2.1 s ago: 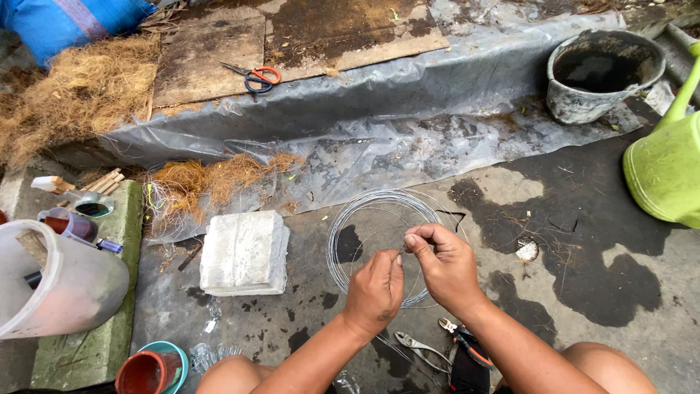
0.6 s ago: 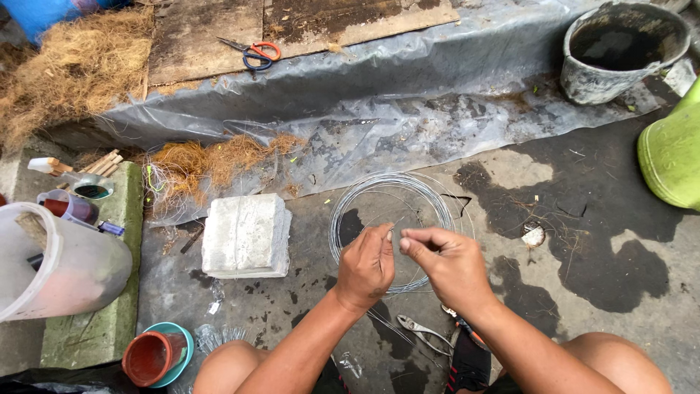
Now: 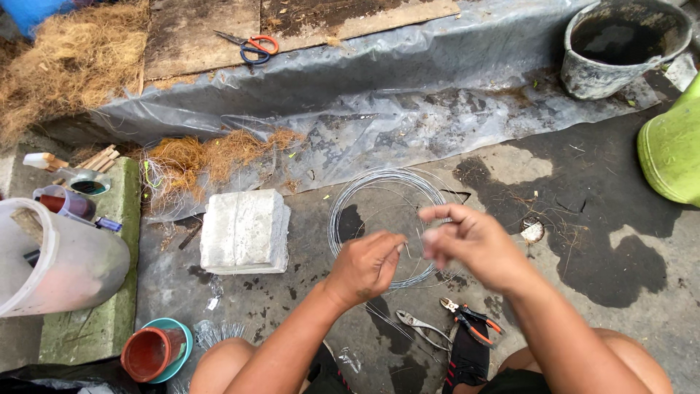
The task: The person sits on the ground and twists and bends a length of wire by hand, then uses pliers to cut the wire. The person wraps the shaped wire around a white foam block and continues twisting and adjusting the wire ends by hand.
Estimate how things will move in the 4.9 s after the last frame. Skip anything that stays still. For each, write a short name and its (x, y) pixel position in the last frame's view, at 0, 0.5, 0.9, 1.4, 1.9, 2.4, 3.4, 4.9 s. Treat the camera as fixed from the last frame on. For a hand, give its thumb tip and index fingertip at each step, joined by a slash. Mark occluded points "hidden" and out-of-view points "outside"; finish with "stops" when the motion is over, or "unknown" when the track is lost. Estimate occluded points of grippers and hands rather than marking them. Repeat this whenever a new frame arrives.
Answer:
bundle of thin silver wire strands: (407, 247) (426, 265) (418, 259) (401, 238) (397, 238) (404, 247) (397, 247) (398, 253)
left hand: (398, 249)/(404, 239) (417, 269)/(425, 268) (411, 266)/(418, 266) (399, 243)/(406, 249) (394, 247)/(393, 244) (396, 256)/(395, 256) (389, 257)/(392, 253) (390, 266)/(383, 267)
right hand: (429, 235)/(422, 229) (431, 235)/(430, 245) (401, 249)/(402, 255) (412, 241)/(406, 231) (405, 249)/(402, 241) (414, 249)/(416, 245) (408, 248)/(404, 247) (414, 259)/(412, 255)

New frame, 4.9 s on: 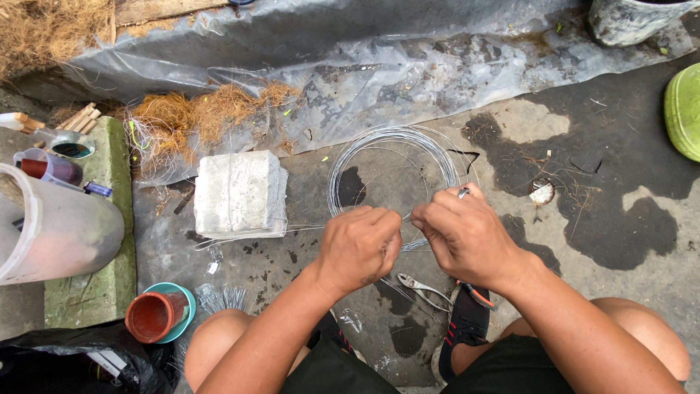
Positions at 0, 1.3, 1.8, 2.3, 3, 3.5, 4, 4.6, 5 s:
bundle of thin silver wire strands: (404, 219) (396, 220) (409, 234) (390, 213) (408, 236) (384, 213) (394, 217) (395, 220) (407, 230)
left hand: (394, 232)/(387, 234) (388, 222)/(383, 222) (400, 252)/(397, 248) (382, 218)/(380, 220) (397, 247)/(396, 246) (371, 219)/(370, 218) (387, 220)/(386, 223) (389, 222)/(383, 226) (399, 246)/(394, 244)
right hand: (420, 225)/(418, 220) (408, 231)/(409, 230) (416, 223)/(421, 221) (397, 227)/(396, 234) (412, 213)/(415, 215) (402, 228)/(398, 230) (404, 237)/(399, 228) (406, 234)/(405, 230) (414, 229)/(417, 226)

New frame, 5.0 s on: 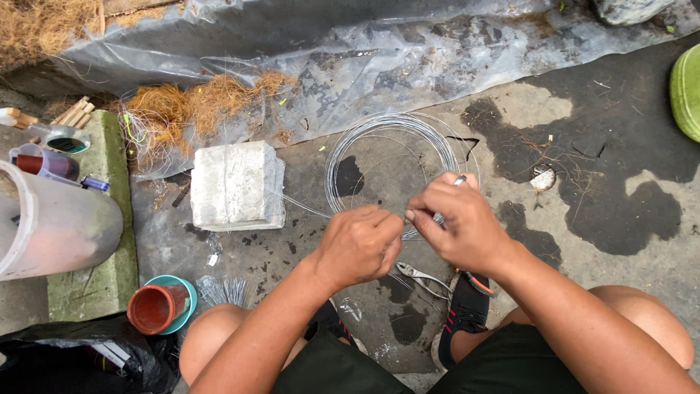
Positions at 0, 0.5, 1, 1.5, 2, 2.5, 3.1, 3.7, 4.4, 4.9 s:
left hand: (397, 235)/(391, 233) (393, 235)/(394, 230) (400, 231)/(391, 228) (397, 213)/(388, 224) (390, 210)/(388, 197) (402, 229)/(403, 214) (393, 228)/(394, 224) (405, 231)/(397, 227) (400, 228)/(394, 230) (395, 214)/(390, 212)
right hand: (411, 217)/(414, 214) (415, 220)/(414, 225) (408, 219)/(406, 226) stops

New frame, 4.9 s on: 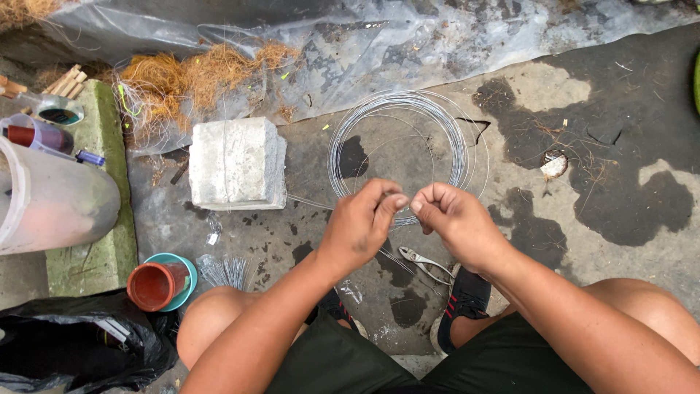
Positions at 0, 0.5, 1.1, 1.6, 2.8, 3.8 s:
left hand: (402, 199)/(396, 196) (398, 218)/(409, 199) (408, 226)/(401, 228) (412, 222)/(402, 218) (405, 198)/(395, 212) (406, 214)/(402, 213)

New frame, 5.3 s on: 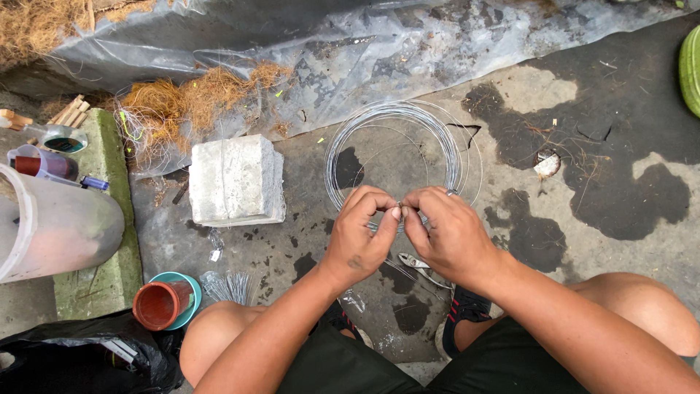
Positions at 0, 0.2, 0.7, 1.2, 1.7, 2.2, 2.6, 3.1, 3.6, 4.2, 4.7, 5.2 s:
bundle of thin silver wire strands: (400, 206) (404, 211) (406, 217) (405, 208) (407, 203) (406, 199) (409, 186) (407, 202) (410, 200) (413, 200) (418, 210) (415, 212)
left hand: (396, 212)/(392, 208) (399, 220)/(396, 214) (402, 223)/(399, 219) (401, 218)/(399, 211) (403, 210)/(399, 203) (395, 197)/(394, 190) (403, 197)/(404, 196) (403, 203)/(407, 204) (406, 207)/(404, 203) (403, 208)/(404, 203) (418, 217)/(406, 217) (409, 215)/(406, 215)
right hand: (407, 213)/(408, 203) (409, 214)/(411, 208) (414, 220)/(414, 214) (413, 213)/(412, 204) (413, 204)/(412, 195) (422, 187)/(419, 188) (425, 179)/(420, 179) (418, 209)/(412, 196) (416, 201)/(418, 194) (434, 185)/(422, 192) (429, 201)/(427, 207) (418, 207)/(419, 210)

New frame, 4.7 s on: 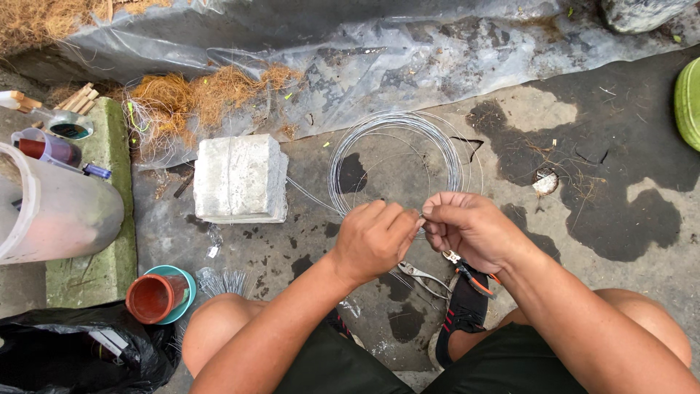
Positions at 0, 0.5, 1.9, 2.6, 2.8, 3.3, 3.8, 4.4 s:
bundle of thin silver wire strands: (421, 218) (417, 220) (298, 116) (192, 89) (200, 87) (230, 84) (228, 91) (218, 87)
orange and black cutting pliers: (470, 273) (470, 273) (470, 273) (400, 248) (390, 267) (396, 266) (388, 272) (387, 275)
left hand: (421, 224)/(409, 224) (412, 222)/(409, 222) (296, 121)/(298, 113) (194, 101)/(197, 92) (202, 99)/(205, 90) (229, 95)/(233, 87) (226, 102)/(229, 95) (217, 100)/(223, 93)
right hand: (431, 210)/(429, 215) (421, 215)/(421, 219) (413, 260)/(428, 249) (403, 243)/(380, 242) (399, 279)/(374, 266) (414, 290)/(387, 266) (409, 296)/(385, 281) (413, 297)/(373, 255)

